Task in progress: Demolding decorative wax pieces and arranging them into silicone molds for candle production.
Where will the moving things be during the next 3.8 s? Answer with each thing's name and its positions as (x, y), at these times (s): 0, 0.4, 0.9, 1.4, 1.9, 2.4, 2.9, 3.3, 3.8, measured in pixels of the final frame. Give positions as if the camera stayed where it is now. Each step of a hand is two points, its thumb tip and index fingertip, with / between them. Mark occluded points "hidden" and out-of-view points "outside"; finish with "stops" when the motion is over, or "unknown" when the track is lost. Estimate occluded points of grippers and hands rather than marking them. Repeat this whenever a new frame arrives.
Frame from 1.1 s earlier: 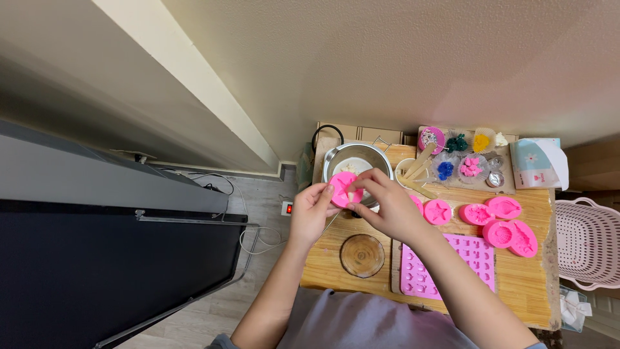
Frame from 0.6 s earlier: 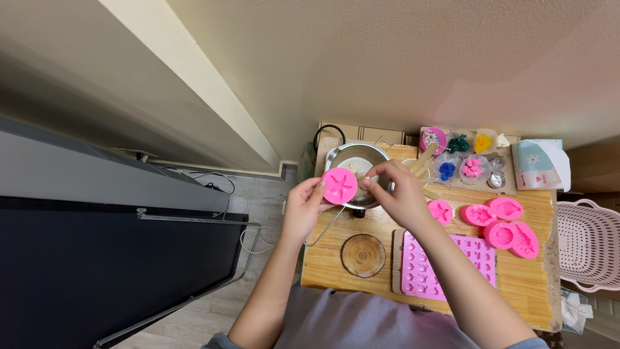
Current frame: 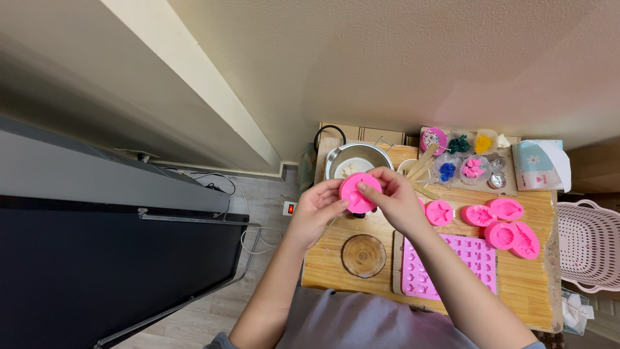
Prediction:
round pink starfish silicone mold: (360, 193) (365, 199) (365, 207) (360, 208) (356, 206) (353, 203) (360, 200) (369, 205) (366, 210)
left hand: (345, 201)/(349, 185) (349, 196)/(358, 193) (349, 198)/(360, 196) (347, 197)/(358, 195) (344, 196)/(354, 195) (341, 194)/(350, 196) (343, 194)/(351, 193) (355, 204)/(360, 193) (355, 205)/(358, 196)
right hand: (361, 187)/(361, 183) (367, 186)/(359, 190) (368, 193)/(366, 186) (364, 196)/(361, 187) (359, 196)/(358, 186) (365, 180)/(365, 179) (360, 189)/(356, 190) (368, 189)/(363, 199) (369, 192)/(360, 201)

